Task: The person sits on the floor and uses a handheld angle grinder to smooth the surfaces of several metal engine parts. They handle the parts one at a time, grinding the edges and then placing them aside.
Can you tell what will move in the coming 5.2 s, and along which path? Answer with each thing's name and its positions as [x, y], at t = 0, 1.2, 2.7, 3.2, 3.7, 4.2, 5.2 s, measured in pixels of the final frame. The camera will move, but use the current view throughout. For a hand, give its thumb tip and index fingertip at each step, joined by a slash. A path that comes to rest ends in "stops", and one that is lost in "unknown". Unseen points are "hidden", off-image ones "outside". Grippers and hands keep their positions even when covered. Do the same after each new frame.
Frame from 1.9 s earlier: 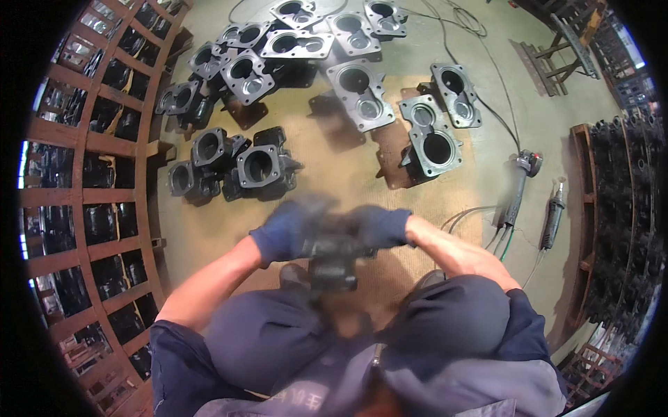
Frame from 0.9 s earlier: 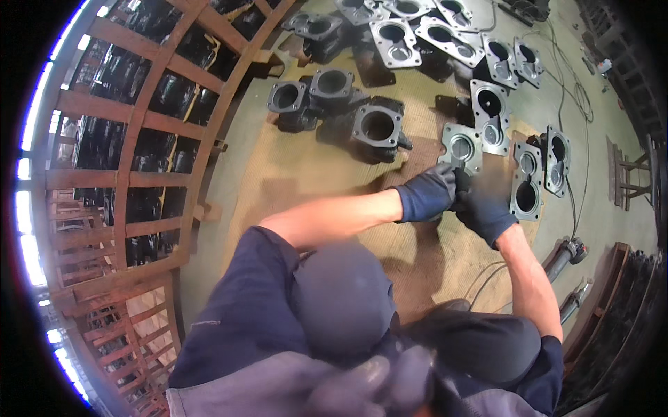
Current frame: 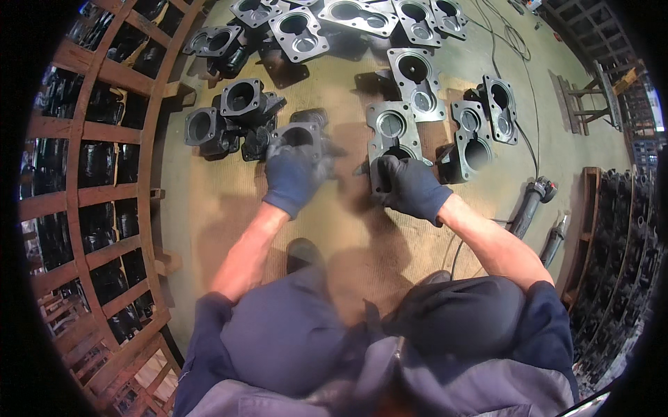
black cast metal engine housing: [394, 146] [331, 138] stops
black cast metal engine housing: [300, 146] [298, 174] [292, 144] [298, 136] [292, 133] stops
black cast metal engine housing: [207, 131] [207, 131] [207, 131] [204, 130] [203, 132] [201, 148] [186, 142]
left hand: [328, 159]/[313, 150] [300, 129]/[301, 144] [274, 108]/[255, 95] [209, 125]/[201, 120] [225, 127]/[212, 115] [196, 145]/[185, 131] [173, 141]/[169, 138]
right hand: [377, 192]/[383, 174] [335, 193]/[338, 161] [317, 110]/[316, 104] [324, 115]/[324, 103] [329, 110]/[331, 97] [362, 116]/[364, 99] [352, 109]/[351, 93]

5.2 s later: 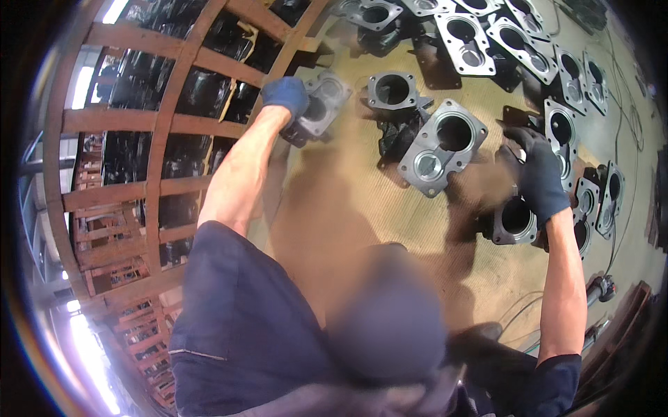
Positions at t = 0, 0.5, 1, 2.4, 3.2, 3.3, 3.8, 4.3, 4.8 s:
black cast metal engine housing: [441, 148] [441, 148] [444, 146] [442, 171] [411, 195] [411, 195] [411, 195] [411, 195] [435, 167]
black cast metal engine housing: [317, 106] [324, 91] stops
black cast metal engine housing: [395, 101] [395, 101] [395, 101] [358, 193] [314, 134] [321, 115] [380, 118] [379, 114] [374, 121]
left hand: [300, 99]/[296, 94] [317, 87]/[305, 75] [424, 102]/[403, 99] [380, 161]/[370, 153] [309, 164]/[310, 150] [337, 169]/[323, 151] [388, 183]/[398, 172] [358, 161]/[364, 154] [358, 126]/[370, 125]
right hand: [505, 153]/[507, 135] [508, 150]/[511, 134] [414, 189]/[425, 153] [447, 188]/[448, 183] [340, 98]/[340, 114] [330, 107]/[337, 105] [373, 146]/[364, 142] [374, 147]/[369, 142] [437, 147]/[443, 128]

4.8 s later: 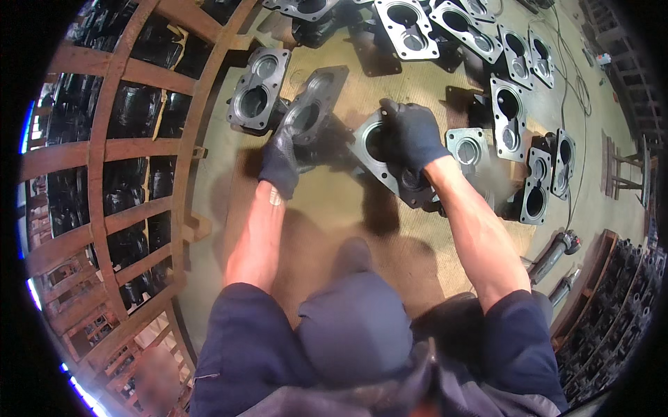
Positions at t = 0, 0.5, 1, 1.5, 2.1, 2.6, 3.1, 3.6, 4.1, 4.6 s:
black cast metal engine housing: [388, 156] [392, 140] [404, 125] [415, 128] stops
black cast metal engine housing: [312, 113] [312, 128] [317, 117] [311, 117] [365, 122] stops
handheld angle grinder: [552, 255] [552, 255] [552, 255] [552, 255] [552, 247] [577, 265] [595, 244] [581, 247] [573, 238] [575, 237]
left hand: [296, 120]/[309, 117] [293, 149]/[290, 142] [301, 143]/[300, 136] [286, 137]/[288, 135] [446, 59]/[472, 37] [570, 269]/[574, 250] [566, 288]/[563, 268] [558, 294]/[553, 276] [555, 273]/[555, 271] [559, 279]/[554, 262]
right hand: [382, 132]/[387, 112] [409, 110]/[422, 100] [420, 94]/[425, 90] [581, 153]/[583, 154] [542, 245]/[551, 253] [575, 266]/[574, 256] [593, 250]/[588, 243] [582, 251]/[580, 243] [576, 240]/[575, 237] [575, 238]/[574, 237]

